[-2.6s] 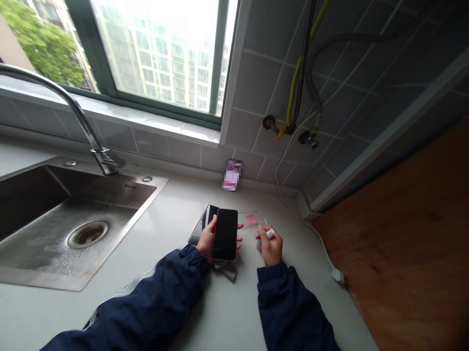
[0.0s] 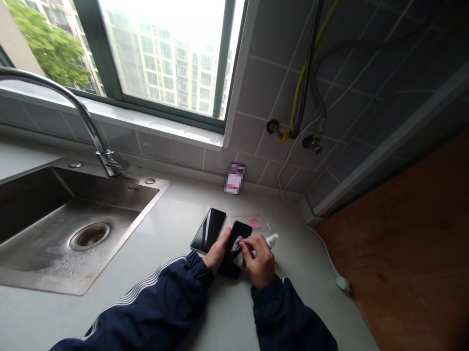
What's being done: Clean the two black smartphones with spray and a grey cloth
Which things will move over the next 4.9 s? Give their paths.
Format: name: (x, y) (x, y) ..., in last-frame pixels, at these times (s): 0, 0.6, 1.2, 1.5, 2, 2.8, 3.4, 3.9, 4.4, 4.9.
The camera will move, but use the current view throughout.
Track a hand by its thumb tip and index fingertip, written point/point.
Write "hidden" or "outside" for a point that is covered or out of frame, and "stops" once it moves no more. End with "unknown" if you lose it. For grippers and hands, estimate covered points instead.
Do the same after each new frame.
black smartphone: (234, 249) (235, 263) (234, 244) (232, 246) (229, 242) (229, 243) (224, 237) (227, 241) (229, 255) (228, 254)
grey cloth: (237, 248) (244, 241) (231, 240) (230, 244) (246, 241) (249, 271) (244, 249) (253, 253) (239, 235) (237, 233)
left hand: (231, 228)/(240, 224) (237, 234)/(252, 238) (226, 223)/(240, 232) (223, 221)/(241, 227) (221, 219)/(238, 225) (221, 219)/(240, 225) (215, 217)/(234, 220) (218, 217)/(239, 224) (226, 221)/(242, 223) (223, 220)/(242, 223)
right hand: (244, 243)/(241, 244) (249, 244)/(245, 233) (231, 259)/(225, 246) (237, 255)/(228, 248) (259, 242)/(258, 235) (247, 251)/(247, 244) (237, 248)/(246, 244) (253, 241)/(252, 233) (239, 248)/(241, 228) (238, 248)/(238, 228)

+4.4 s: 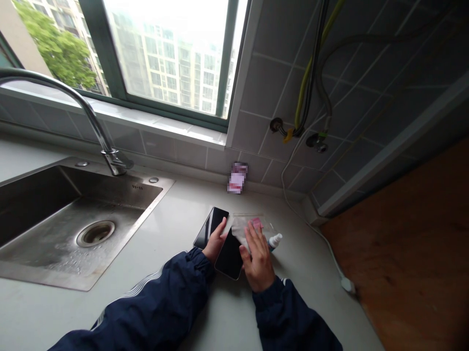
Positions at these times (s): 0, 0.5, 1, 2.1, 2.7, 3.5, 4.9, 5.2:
black smartphone: (232, 254) (231, 253) (229, 241) (230, 243) (231, 264) (234, 244) (234, 239) (232, 252)
grey cloth: (243, 234) (240, 232) (232, 241) (233, 247) (238, 238) (231, 251) (222, 255) (231, 250)
left hand: (229, 220)/(245, 222) (226, 219)/(245, 222) (219, 217)/(242, 223) (223, 217)/(241, 222) (229, 222)/(250, 226) (222, 218)/(240, 226) (223, 219)/(241, 231) (228, 219)/(249, 229)
right hand: (242, 247)/(244, 227) (241, 248)/(241, 228) (233, 259)/(229, 242) (236, 258)/(231, 239) (236, 253)/(243, 227) (219, 280)/(219, 248) (222, 277)/(215, 259) (229, 260)/(232, 234)

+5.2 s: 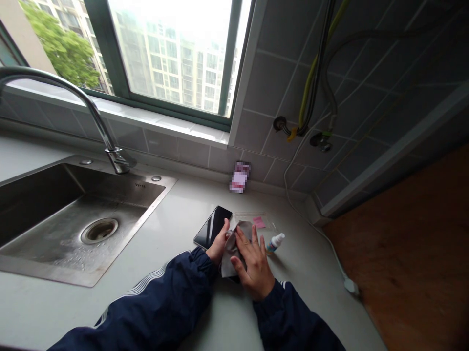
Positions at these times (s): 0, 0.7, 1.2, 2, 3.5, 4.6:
black smartphone: (234, 251) (236, 249) (237, 249) (232, 230) (234, 234) (234, 233)
grey cloth: (234, 249) (241, 243) (234, 249) (228, 245) (232, 251) (226, 251)
right hand: (231, 259)/(234, 233) (237, 254)/(245, 227) (227, 267)/(228, 238) (228, 266)/(225, 243) (222, 276)/(223, 243) (224, 274)/(225, 241)

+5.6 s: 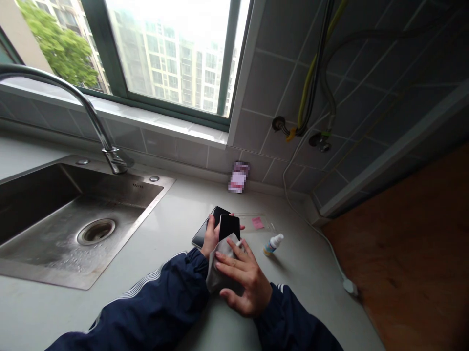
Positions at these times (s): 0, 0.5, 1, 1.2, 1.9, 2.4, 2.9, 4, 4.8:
black smartphone: (229, 234) (236, 235) (234, 244) (230, 232) (222, 234) (225, 229) (235, 237) (233, 253) (227, 245)
grey cloth: (221, 264) (229, 254) (232, 252) (228, 251) (228, 246) (220, 250) (225, 256) (242, 242) (233, 253)
left hand: (212, 214)/(233, 215) (223, 217)/(243, 219) (227, 221)/(243, 220) (216, 212)/(235, 214) (209, 213)/(231, 214) (211, 212)/(231, 213) (224, 217)/(245, 219) (232, 222)/(248, 221) (223, 220)/(242, 223)
right hand: (220, 294)/(215, 265) (228, 266)/(228, 239) (230, 264)/(231, 237) (226, 274)/(220, 251) (239, 258)/(228, 248) (217, 287)/(212, 254) (223, 270)/(227, 239) (243, 251)/(251, 227) (233, 266)/(235, 241)

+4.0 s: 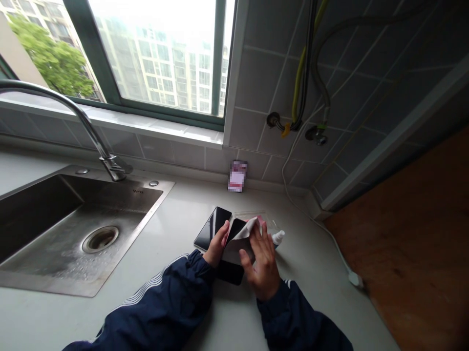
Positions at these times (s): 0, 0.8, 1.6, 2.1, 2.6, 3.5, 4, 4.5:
black smartphone: (234, 253) (228, 245) (226, 245) (227, 247) (225, 239) (223, 239) stops
grey cloth: (243, 242) (235, 253) (234, 260) (233, 268) (228, 260) (227, 252) (226, 258) (225, 236)
left hand: (232, 222)/(248, 220) (222, 221)/(242, 223) (218, 221)/(237, 223) (218, 222)/(239, 231) (209, 221)/(236, 231) (215, 226)/(235, 228) (217, 226)/(238, 231) (212, 227)/(233, 228)
right hand: (244, 250)/(251, 226) (235, 266)/(235, 240) (226, 291)/(223, 265) (228, 299)/(222, 273) (208, 298)/(213, 265) (205, 283)/(214, 251) (207, 287)/(215, 257) (210, 257)/(221, 231)

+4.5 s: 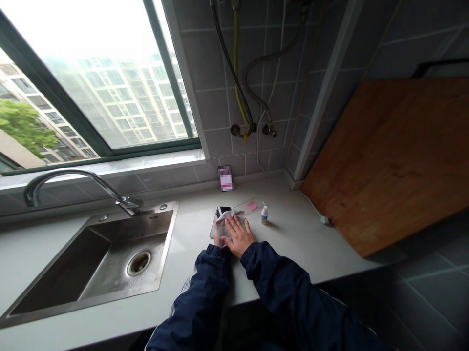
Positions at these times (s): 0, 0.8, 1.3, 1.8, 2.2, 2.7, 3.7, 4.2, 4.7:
black smartphone: (230, 229) (230, 232) (231, 230) (232, 228) (232, 226) (235, 221) (240, 212) (245, 207) (245, 209)
grey cloth: (229, 223) (231, 224) (233, 235) (232, 220) (234, 236) (237, 235) (245, 258) stops
right hand: (223, 239)/(225, 221) (226, 239)/(226, 221) (226, 259)/(226, 238) (227, 234)/(227, 219) (228, 262)/(225, 245) (241, 244)/(235, 236) (253, 259)/(246, 257) stops

